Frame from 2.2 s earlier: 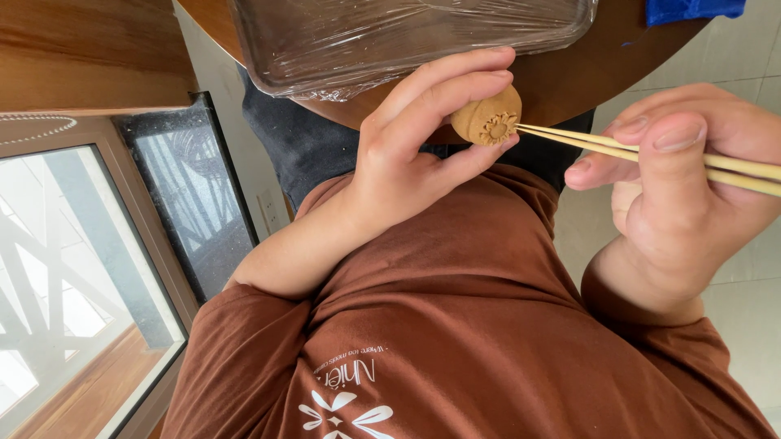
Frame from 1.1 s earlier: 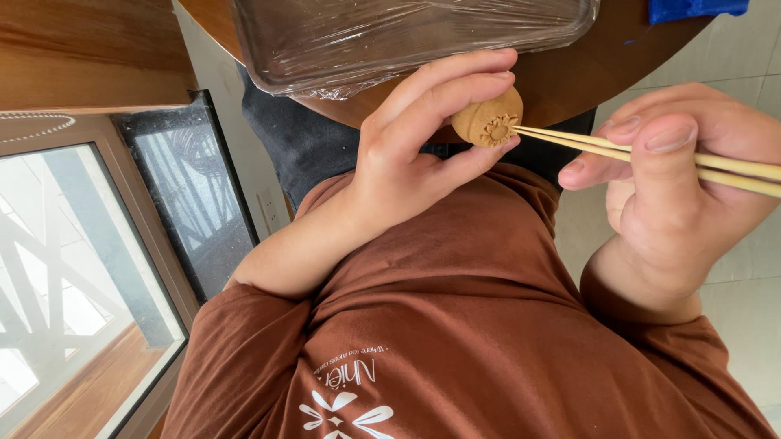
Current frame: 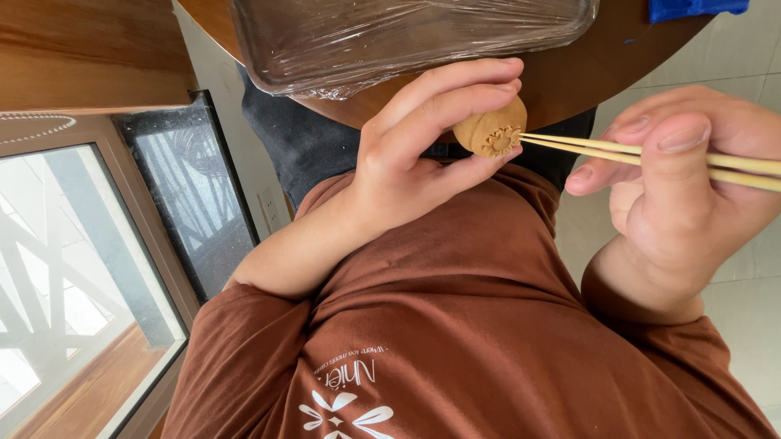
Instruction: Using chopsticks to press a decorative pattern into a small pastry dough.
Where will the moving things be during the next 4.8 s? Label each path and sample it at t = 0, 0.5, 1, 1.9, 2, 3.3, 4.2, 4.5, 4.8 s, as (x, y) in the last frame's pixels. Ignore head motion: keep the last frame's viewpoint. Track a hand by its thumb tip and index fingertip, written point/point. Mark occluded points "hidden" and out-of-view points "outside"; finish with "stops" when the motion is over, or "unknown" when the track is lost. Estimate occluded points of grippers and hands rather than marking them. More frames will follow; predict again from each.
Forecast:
small round pastry with flower pattern: (493, 127) (494, 130) (497, 133) (497, 135) (496, 135) (495, 131) (493, 129) (490, 126) (483, 104)
pair of wooden chopsticks: (670, 160) (669, 158) (671, 162) (672, 166) (671, 166) (675, 165) (675, 163) (677, 161) (708, 129)
left hand: (520, 144)/(509, 95) (523, 147)/(511, 98) (526, 154)/(514, 99) (525, 154)/(515, 103) (525, 154)/(515, 103) (526, 149)/(511, 97) (525, 150)/(509, 93) (524, 149)/(505, 88) (507, 138)/(498, 65)
right hand: (678, 119)/(635, 136) (677, 115)/(628, 143) (681, 116)/(626, 150) (687, 119)/(629, 153) (686, 119)/(628, 153) (702, 114)/(637, 148) (701, 115)/(639, 143) (714, 116)/(650, 140) (768, 87)/(694, 108)

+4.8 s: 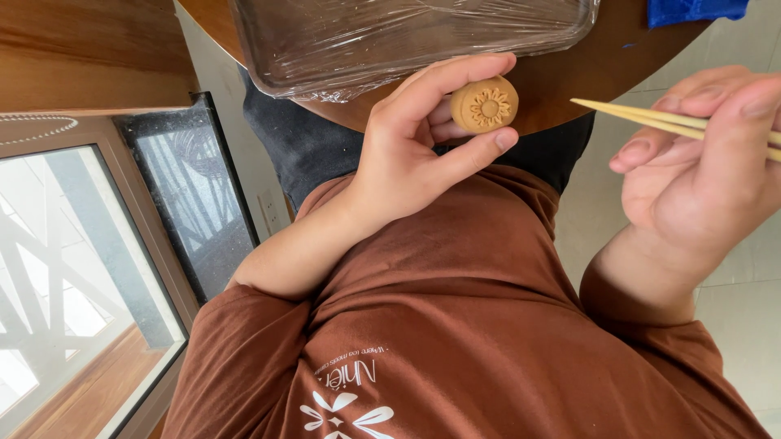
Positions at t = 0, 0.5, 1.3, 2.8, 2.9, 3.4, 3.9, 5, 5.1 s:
small round pastry with flower pattern: (484, 105) (481, 93) (482, 88) (473, 121) (506, 189) (584, 309) (435, 106) (607, 71) (587, 15)
pair of wooden chopsticks: (708, 130) outside outside (703, 98) (684, 107) (570, 155) outside (658, 23) (687, 27)
left hand: (508, 139)/(500, 67) (499, 130)/(501, 58) (496, 117)/(495, 52) (499, 172)/(494, 74) (525, 242)/(540, 143) (575, 341)/(645, 274) (467, 140)/(448, 65) (588, 157)/outside (573, 126)/outside
right hand: (768, 88)/(694, 110) outside outside (585, 48)/(584, 70) (545, 63)/(556, 68) (477, 129)/(487, 113) outside/(574, 3) outside (569, 3)/(574, 2)

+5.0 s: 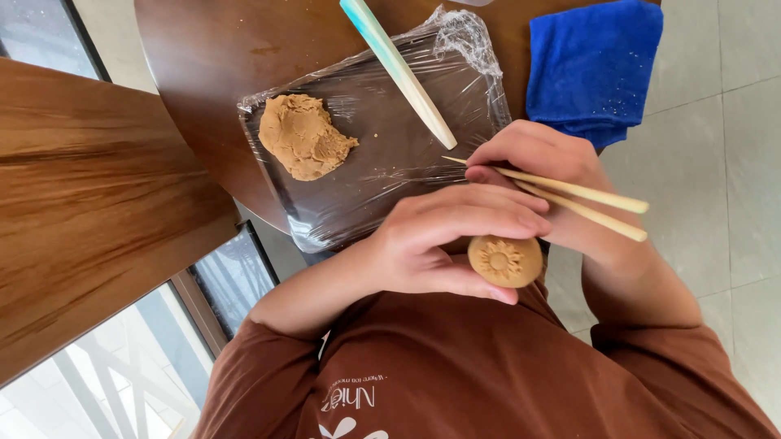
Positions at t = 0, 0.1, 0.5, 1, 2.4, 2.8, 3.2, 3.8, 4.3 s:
small round pastry with flower pattern: (505, 259) (485, 237) (512, 255) (493, 280) (472, 334) (501, 313) (396, 181) (430, 162) (457, 278)
pair of wooden chopsticks: (547, 189) (568, 183) (504, 172) (524, 159) (493, 191) (506, 189) (558, 133) (570, 143) (618, 268)
left hand: (510, 300)/(527, 225) (495, 287)/(511, 209) (514, 304)/(540, 225) (517, 323)/(506, 253) (483, 372)/(491, 315) (512, 353)/(522, 289) (424, 201)/(399, 159) (452, 187)/(428, 141) (480, 297)/(456, 262)
right hand: (475, 173)/(475, 175) (493, 174)/(497, 171) (480, 193)/(467, 195) (490, 180)/(492, 191) (465, 200)/(450, 212) (459, 187)/(460, 197) (492, 128)/(502, 161) (499, 127)/(504, 144) (661, 275)/(622, 252)

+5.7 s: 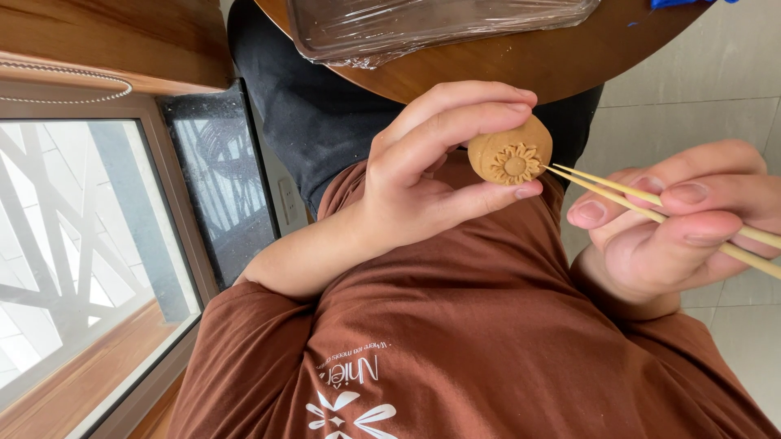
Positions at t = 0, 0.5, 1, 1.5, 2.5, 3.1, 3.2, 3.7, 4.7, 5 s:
small round pastry with flower pattern: (510, 151) (510, 152) (512, 149) (504, 111) (502, 114) (505, 119) (505, 120) (506, 124) (503, 114) (499, 110)
pair of wooden chopsticks: (683, 216) (677, 217) (685, 222) (683, 206) (662, 195) (650, 197) (651, 197) (655, 200) (661, 196) (647, 190)
left hand: (540, 190)/(520, 114) (541, 192)/(521, 116) (537, 193)/(524, 107) (510, 153)/(518, 59) (512, 147)/(517, 62) (513, 155)/(520, 67) (513, 157)/(519, 68) (514, 161)/(519, 69) (507, 159)/(512, 63) (507, 159)/(507, 55)
right hand: (717, 230)/(676, 198) (706, 227)/(673, 199) (729, 236)/(688, 199) (722, 202)/(680, 189) (689, 180)/(665, 167) (669, 186)/(651, 175) (670, 186)/(648, 172) (676, 191)/(658, 176) (689, 185)/(658, 164) (667, 172)/(651, 158)

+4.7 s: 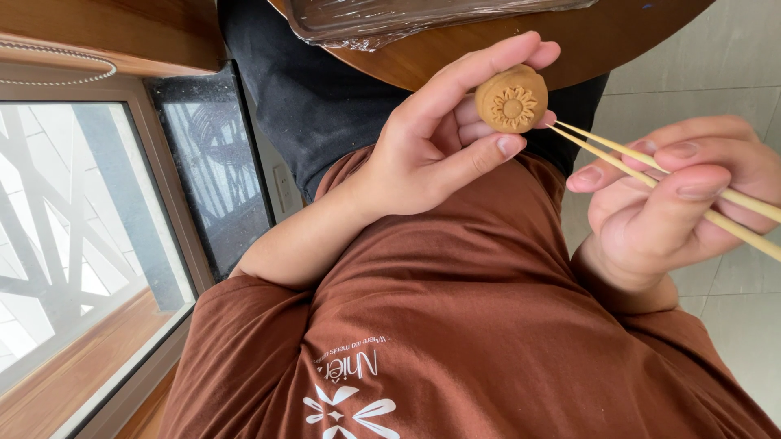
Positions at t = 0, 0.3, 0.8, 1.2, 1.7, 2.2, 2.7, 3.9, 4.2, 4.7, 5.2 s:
small round pastry with flower pattern: (511, 99) (507, 94) (508, 101) (507, 102) (506, 102) (505, 103) (503, 103) (502, 105) (500, 102) (496, 84) (505, 86)
pair of wooden chopsticks: (679, 188) (662, 181) (655, 190) (652, 189) (650, 188) (648, 188) (646, 188) (645, 188) (657, 191) (692, 157) (703, 152)
left hand: (515, 147)/(522, 43) (514, 147)/(517, 34) (519, 154)/(522, 44) (520, 153)/(522, 47) (520, 152)/(521, 47) (521, 152)/(523, 56) (520, 153)/(522, 60) (520, 155)/(519, 59) (517, 152)/(516, 52) (517, 130)/(515, 46) (523, 132)/(521, 46)
right hand: (711, 176)/(674, 153) (688, 163)/(667, 147) (676, 175)/(658, 161) (673, 174)/(653, 159) (667, 174)/(642, 158) (663, 171)/(639, 159) (659, 171)/(637, 159) (655, 171)/(628, 155) (677, 176)/(667, 163) (705, 127)/(658, 132) (720, 120)/(674, 127)

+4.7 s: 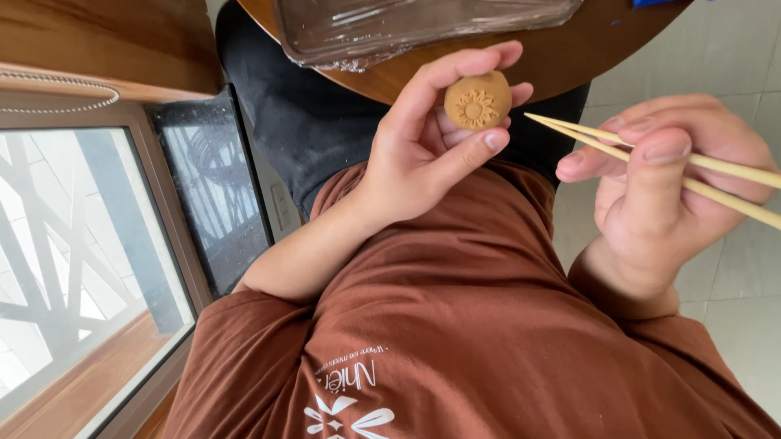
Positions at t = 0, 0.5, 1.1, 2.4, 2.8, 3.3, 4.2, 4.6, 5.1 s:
small round pastry with flower pattern: (477, 100) (485, 102) (485, 122) (483, 125) (482, 126) (482, 129) (484, 135) (485, 140) (485, 143)
pair of wooden chopsticks: (659, 161) (670, 156) (650, 174) (643, 174) stops
left hand: (499, 141)/(493, 66) (505, 143)/(498, 65) (505, 152)/(500, 85) (505, 155)/(499, 90) (505, 156)/(499, 90) (505, 161)/(500, 93) (505, 168)/(503, 100) (505, 172)/(503, 104) (506, 174)/(504, 109)
right hand: (666, 132)/(628, 139) (680, 126)/(643, 135) (657, 142)/(627, 156) (650, 144)/(620, 156) (647, 143)/(618, 154) (646, 144)/(617, 158) (654, 145)/(622, 160) (656, 143)/(620, 159) (651, 147)/(616, 158)

